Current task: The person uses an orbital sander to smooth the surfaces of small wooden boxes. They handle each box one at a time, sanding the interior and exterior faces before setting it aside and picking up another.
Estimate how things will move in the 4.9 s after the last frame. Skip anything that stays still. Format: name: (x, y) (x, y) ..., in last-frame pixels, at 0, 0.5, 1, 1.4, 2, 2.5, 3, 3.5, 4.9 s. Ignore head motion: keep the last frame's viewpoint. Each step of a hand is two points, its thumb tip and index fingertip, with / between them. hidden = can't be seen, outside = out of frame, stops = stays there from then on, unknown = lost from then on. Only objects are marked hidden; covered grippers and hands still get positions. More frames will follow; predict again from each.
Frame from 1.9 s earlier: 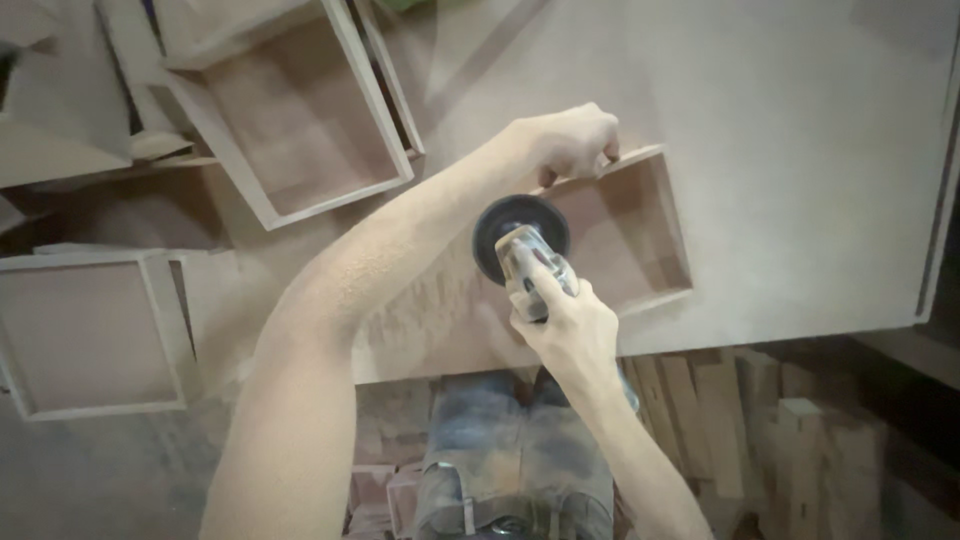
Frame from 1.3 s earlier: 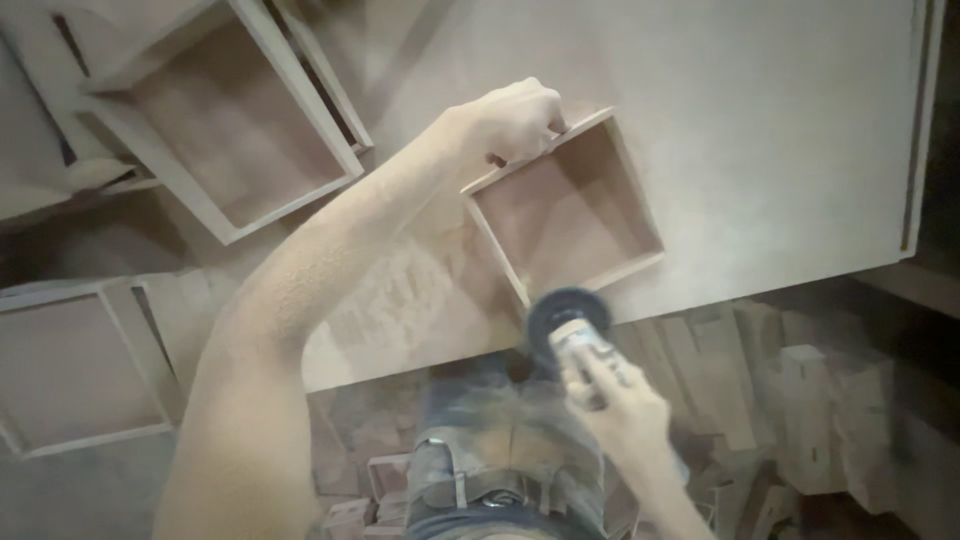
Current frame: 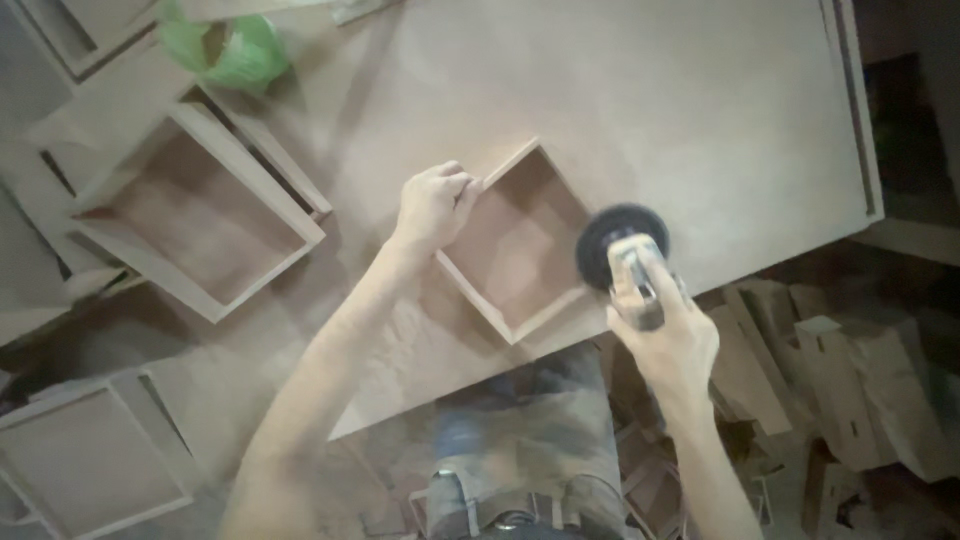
handheld sander with black disc: (634, 274) (541, 375) (708, 305) (575, 217) (593, 244) (626, 305) (546, 361) (759, 348) (485, 269)
small square wooden box: (522, 243) (522, 245) (516, 245) (510, 250) (510, 250) (507, 245) (510, 241) (522, 237) (545, 228)
left hand: (477, 182)/(474, 192) (473, 184)/(469, 195) (465, 178)/(457, 188) (456, 180)/(452, 189) (452, 183)/(447, 193) (445, 181)/(441, 192) (437, 182)/(431, 194) (503, 253)/(500, 242) (479, 180)/(507, 160)
right hand: (610, 307)/(645, 254) (543, 413)/(532, 372) (670, 328)/(729, 279) (554, 261)/(579, 193) (580, 283)/(597, 215) (605, 342)/(634, 283) (539, 402)/(542, 356) (717, 369)/(785, 338) (482, 310)/(475, 252)

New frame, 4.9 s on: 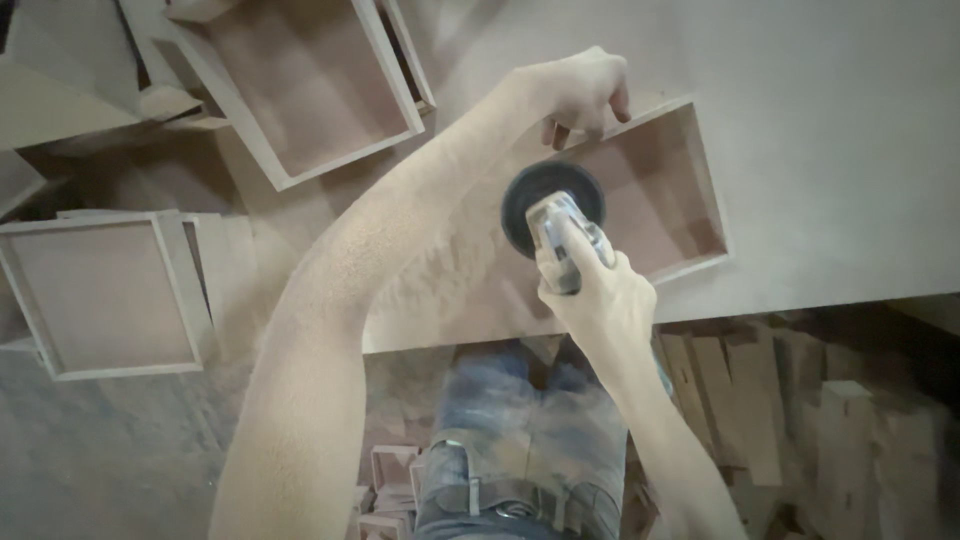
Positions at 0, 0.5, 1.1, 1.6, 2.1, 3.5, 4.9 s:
handheld sander with black disc: (564, 235) (586, 322) (720, 341) (761, 389) (703, 263) (763, 428) (608, 179)
small square wooden box: (638, 202) (629, 192) (623, 186) (609, 216) (610, 248) (602, 226) (635, 218)
left hand: (578, 127)/(614, 110) (569, 115)/(615, 95) (580, 117)/(614, 83) (611, 311)/(620, 291) (541, 192)/(564, 177) (678, 283)/(689, 270) (543, 247)/(534, 260)
right hand: (547, 280)/(558, 215) (570, 356)/(587, 310) (682, 369)/(742, 326) (714, 401)/(803, 382) (660, 298)/(725, 243) (718, 433)/(803, 424) (591, 233)/(610, 156)

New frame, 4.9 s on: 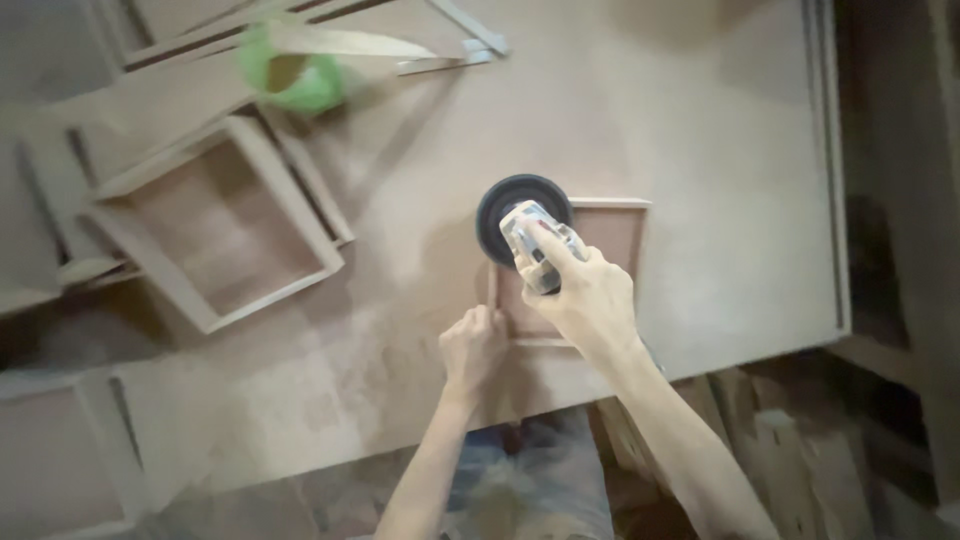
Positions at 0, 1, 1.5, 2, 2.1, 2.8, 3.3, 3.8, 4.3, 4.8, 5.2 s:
handheld sander with black disc: (535, 241) (658, 349) (610, 245) (685, 350) (670, 382) (556, 330) (620, 394) (737, 321) (799, 392) (805, 327) (812, 323)
small square wooden box: (570, 274) (560, 270) (551, 282) (553, 273) (550, 273) (601, 264) (578, 257) (568, 261) (535, 297) outside outside
left hand: (496, 311)/(490, 324) (471, 311)/(462, 283) (476, 280)/(485, 261) (478, 270)/(484, 253) (486, 262)/(488, 249) (580, 194)/(622, 162) (557, 192)/(591, 166) (558, 197)/(596, 175) (493, 317)/(492, 317) outside (674, 202)/(648, 214)
right hand: (530, 288)/(533, 223) (626, 376)/(679, 331) (589, 283)/(622, 219) (654, 378)/(705, 336) (638, 406)/(689, 365) (547, 376)/(552, 318) (607, 438)/(626, 388) (725, 356)/(751, 304) (772, 417)/(828, 383) (775, 357)/(842, 314) (779, 351)/(860, 305)

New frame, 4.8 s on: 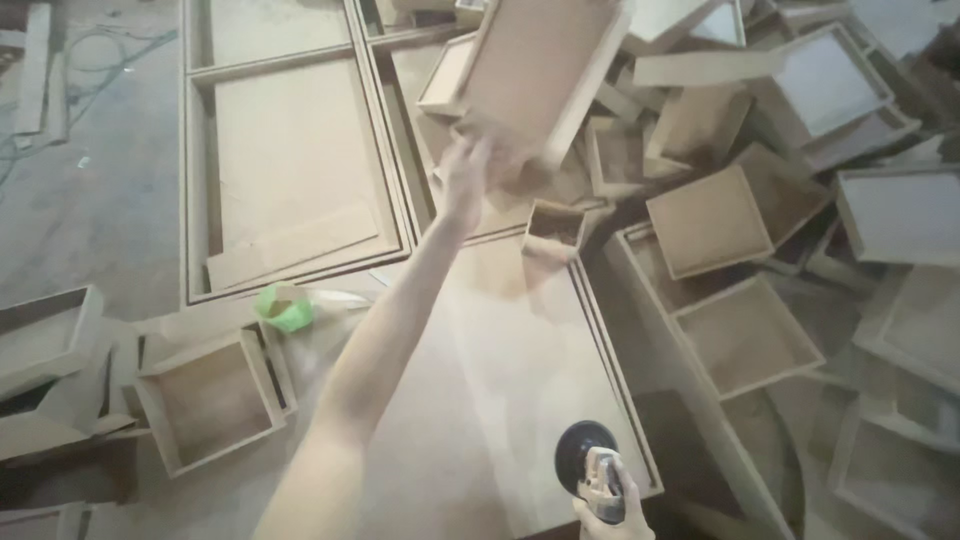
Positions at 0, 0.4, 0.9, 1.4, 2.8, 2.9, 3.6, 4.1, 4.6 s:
handheld sander with black disc: (598, 477) (591, 465) (507, 481) outside outside outside outside outside (398, 530)
small square wooden box: (537, 75) (521, 156) (521, 156) (521, 156) hidden hidden hidden hidden hidden
shallow rectangular wooden box: (209, 399) (209, 399) (209, 399) (208, 422) (350, 515) (359, 508) (354, 499) (355, 492) (375, 486)
left hand: (485, 141)/(497, 137) (466, 354)/(455, 362) outside (253, 452)/(250, 448) (338, 521)/(344, 495) (348, 512)/(351, 496) (364, 517)/(360, 504) stops
right hand: (583, 504)/(619, 466) (574, 489)/(618, 452) (493, 516)/(523, 473) outside outside/(533, 521) outside/(501, 517) outside/(379, 516) outside/(344, 529) outside/(401, 504)

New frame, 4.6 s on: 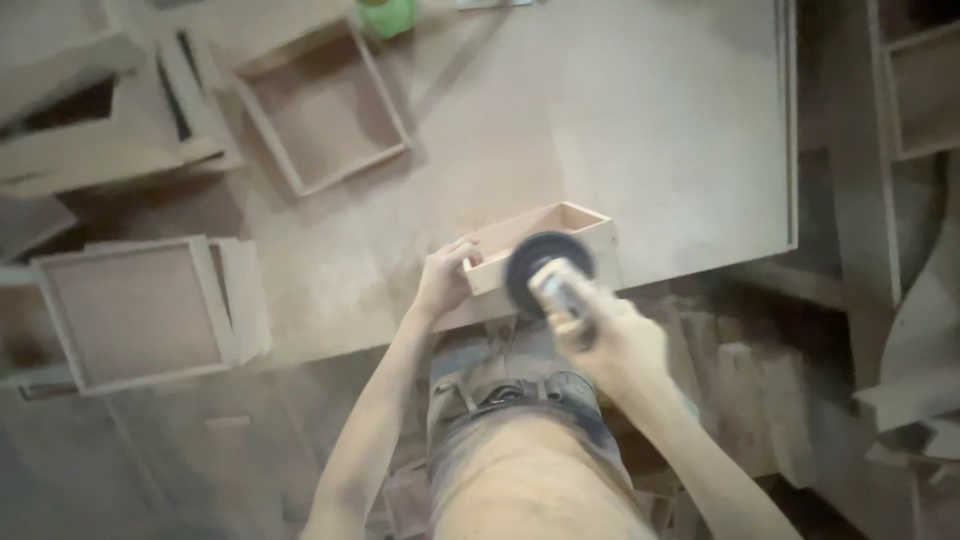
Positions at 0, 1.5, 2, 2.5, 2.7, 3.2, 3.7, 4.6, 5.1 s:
handheld sander with black disc: (561, 295) (519, 309) (610, 275) (510, 305) (612, 271) (726, 356) (588, 322) (525, 282) (601, 268)
shallow rectangular wooden box: (538, 251) (535, 244) (527, 244) (512, 243) (508, 250) (491, 267) (506, 255) (509, 244) (494, 250)
left hand: (480, 272)/(475, 262) (468, 270)/(474, 259) (473, 272)/(468, 262) (450, 270)/(453, 255) (451, 277)/(449, 265) (519, 269)/(520, 243) (447, 276)/(443, 244) (453, 255)/(451, 238) (450, 271)/(437, 248)
right hand: (568, 325)/(566, 269) (513, 340)/(514, 286) (588, 310)/(625, 240) (512, 333)/(506, 279) (602, 312)/(624, 241) (687, 370)/(757, 335) (567, 356)/(600, 289) (517, 318)/(525, 246) (594, 306)/(610, 233)

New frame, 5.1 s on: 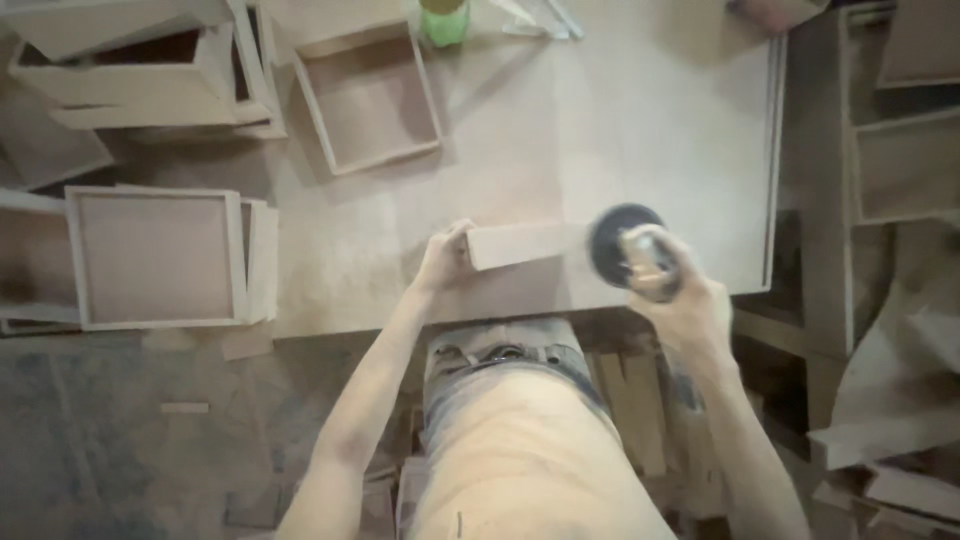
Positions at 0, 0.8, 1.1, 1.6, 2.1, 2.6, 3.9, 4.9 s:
handheld sander with black disc: (643, 262) (704, 339) (630, 303) (517, 267) (516, 261) (567, 259) (637, 270) (633, 265)
shallow rectangular wooden box: (534, 245) (557, 240) (551, 236) (559, 248) (565, 245) (560, 247) (540, 257) (534, 256)
left hand: (487, 260)/(480, 236) (501, 268)/(509, 211) (494, 248)/(494, 231) (499, 251)/(500, 231) (499, 251)/(502, 224) (504, 259)/(496, 233) (497, 252)/(496, 243) (487, 255)/(490, 248)
right hand: (631, 297)/(656, 233) (673, 353)/(735, 319) (606, 333)/(649, 275) (526, 303)/(515, 238) (523, 302)/(514, 237) (549, 287)/(573, 225) (618, 300)/(652, 243) (609, 298)/(644, 242)

